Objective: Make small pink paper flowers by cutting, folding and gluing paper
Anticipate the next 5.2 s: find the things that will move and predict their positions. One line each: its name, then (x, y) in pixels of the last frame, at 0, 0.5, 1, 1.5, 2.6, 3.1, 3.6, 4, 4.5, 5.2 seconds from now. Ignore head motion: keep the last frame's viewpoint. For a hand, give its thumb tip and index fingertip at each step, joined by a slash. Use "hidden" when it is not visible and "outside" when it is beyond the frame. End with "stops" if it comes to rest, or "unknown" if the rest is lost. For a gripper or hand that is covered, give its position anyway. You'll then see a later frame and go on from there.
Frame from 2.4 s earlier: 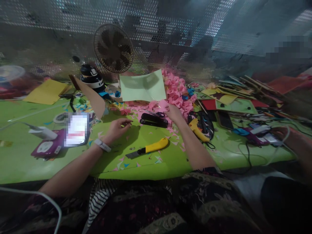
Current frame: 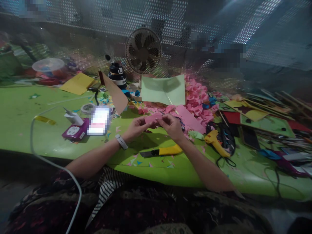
left hand: (155, 123)/(155, 122) (155, 124)/(155, 123) (154, 123)/(153, 125) (155, 124)/(154, 126) (155, 127)/(153, 130) (151, 123)/(149, 124) (146, 111)/(148, 118) (151, 120)/(147, 121) (152, 123)/(149, 124) (153, 124)/(155, 124)
right hand: (157, 119)/(159, 122) (157, 119)/(161, 123) (157, 119)/(162, 118) (154, 122)/(163, 126) (156, 124)/(160, 127) (156, 126)/(164, 129) (153, 125)/(156, 132) (156, 125)/(155, 123) (156, 127)/(152, 126) (156, 121)/(159, 123)

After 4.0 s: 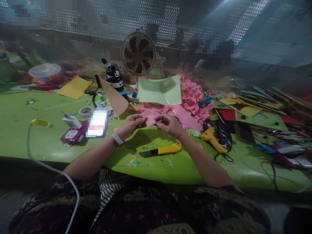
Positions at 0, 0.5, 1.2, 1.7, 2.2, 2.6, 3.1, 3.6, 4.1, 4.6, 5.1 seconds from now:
black-handled scissors: (176, 119) (176, 119) (176, 119) (176, 119) (176, 119) (176, 119) (176, 119) (176, 119) (175, 118) (180, 113) (161, 114)
left hand: (148, 119)/(145, 121) (150, 122)/(147, 124) (151, 124)/(153, 124) (152, 124)/(155, 124) (152, 124)/(153, 125) (153, 125)/(152, 127) (152, 125)/(150, 126) (152, 123)/(149, 126) (152, 124)/(150, 127) (151, 122)/(150, 123) (147, 115)/(145, 118)
right hand: (154, 125)/(153, 123) (154, 127)/(150, 126) (153, 121)/(156, 123) (153, 120)/(156, 124) (154, 119)/(159, 121) (152, 121)/(158, 126) (152, 125)/(158, 130) (173, 117)/(173, 118) (173, 122)/(172, 120) (179, 118)/(179, 116) (159, 122)/(163, 120)

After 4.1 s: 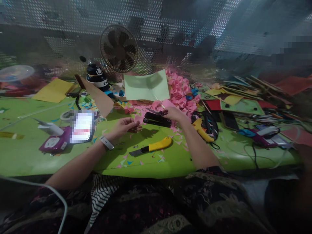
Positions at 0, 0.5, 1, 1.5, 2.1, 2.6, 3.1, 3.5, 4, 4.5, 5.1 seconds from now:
small pink paper piece: (138, 120) (137, 119) (132, 113) (129, 111) (128, 112) (128, 112) (129, 112) (129, 112) (131, 113) (132, 114) (133, 115)
black-handled scissors: (162, 113) (166, 108) (143, 111) (138, 117) (138, 118) (138, 118) (139, 118) (140, 118) stops
left hand: (139, 122)/(139, 125) (138, 120)/(138, 121) (133, 113)/(132, 116) (131, 111)/(131, 114) (131, 112)/(132, 115) stops
right hand: (163, 117)/(162, 116) (167, 113)/(168, 110) (146, 119)/(151, 117) (138, 127)/(146, 123) (138, 127)/(146, 124) (137, 127)/(146, 124) stops

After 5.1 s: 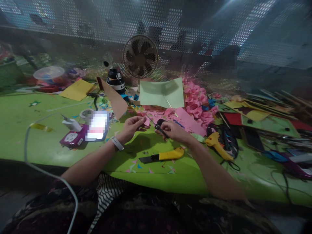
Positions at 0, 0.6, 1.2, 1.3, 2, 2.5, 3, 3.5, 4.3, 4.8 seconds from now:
small pink paper piece: (147, 121) (145, 121) (142, 116) (140, 115) (147, 122) (149, 129) (148, 137) (145, 142) (142, 146) (142, 146)
black-handled scissors: (157, 127) (157, 126) (160, 125) (158, 125) (154, 138) (153, 140) stops
black stapler: (162, 122) (162, 122) (162, 122) (162, 122) (162, 122) (162, 122) (162, 122) (169, 127) (174, 137) (168, 135)
left hand: (147, 119)/(146, 121) (145, 119)/(145, 121) (139, 114)/(143, 115) (140, 115)/(141, 114) (147, 121)/(146, 116) (150, 129)/(152, 123) (146, 137)/(150, 133) (146, 140)/(148, 137) (145, 142)/(145, 141) (148, 139)/(142, 140)
right hand: (152, 134)/(162, 132) (154, 134)/(162, 133) (157, 128)/(164, 129) (157, 131)/(163, 132) (155, 143)/(156, 138) (150, 137)/(152, 139) (157, 136)/(158, 138) (168, 129)/(166, 124) (171, 137)/(171, 132) (183, 113)/(182, 113)

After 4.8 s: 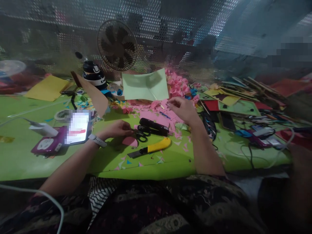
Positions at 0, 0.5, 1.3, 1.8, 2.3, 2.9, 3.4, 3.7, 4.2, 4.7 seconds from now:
small light blue paper piece: hidden hidden hidden hidden hidden hidden (135, 117) (135, 118) (128, 108) (128, 110)
left hand: (135, 133)/(130, 135) (131, 123)/(129, 124) (122, 120)/(124, 114) (123, 120)/(123, 114) (123, 120)/(124, 114) (122, 120)/(125, 117) (117, 116)/(120, 110) (117, 118)/(121, 117) (128, 113)/(127, 107) (126, 113)/(127, 107)
right hand: (166, 104)/(166, 104) (149, 107)/(146, 107) (144, 107)/(141, 109) (143, 108)/(140, 110) (141, 104)/(141, 105) (143, 98)/(145, 101) (142, 102)/(141, 101) (137, 117)/(133, 117) (130, 109)/(131, 110) (127, 105)/(133, 108)

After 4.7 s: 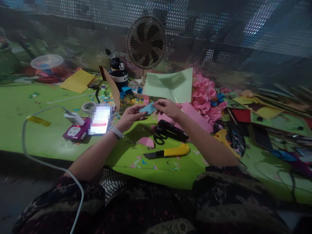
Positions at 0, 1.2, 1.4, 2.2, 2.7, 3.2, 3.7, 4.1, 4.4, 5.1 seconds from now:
black-handled scissors: (157, 135) (157, 135) (157, 135) (157, 135) (157, 135) (156, 135) (156, 134) (157, 134) (157, 135) (167, 128)
small light blue paper piece: (148, 109) (146, 111) (145, 111) (138, 106) (139, 107) (140, 107) (140, 108) (141, 108) stops
left hand: (147, 113)/(148, 107) (147, 113)/(145, 112) (147, 112)/(144, 113) (139, 108)/(135, 109) (140, 109)/(135, 110) (143, 107)/(138, 111) (144, 108)/(141, 111) (144, 108)/(141, 111) (145, 108)/(141, 112) (145, 105)/(144, 109)
right hand: (149, 105)/(154, 108) (162, 132)/(161, 133) (172, 124)/(171, 125) (176, 153)/(169, 146) (174, 134)/(171, 133) (163, 140)/(162, 135) (162, 141)/(162, 136) (162, 142)/(163, 139) (163, 142)/(163, 139) (170, 127)/(167, 134)

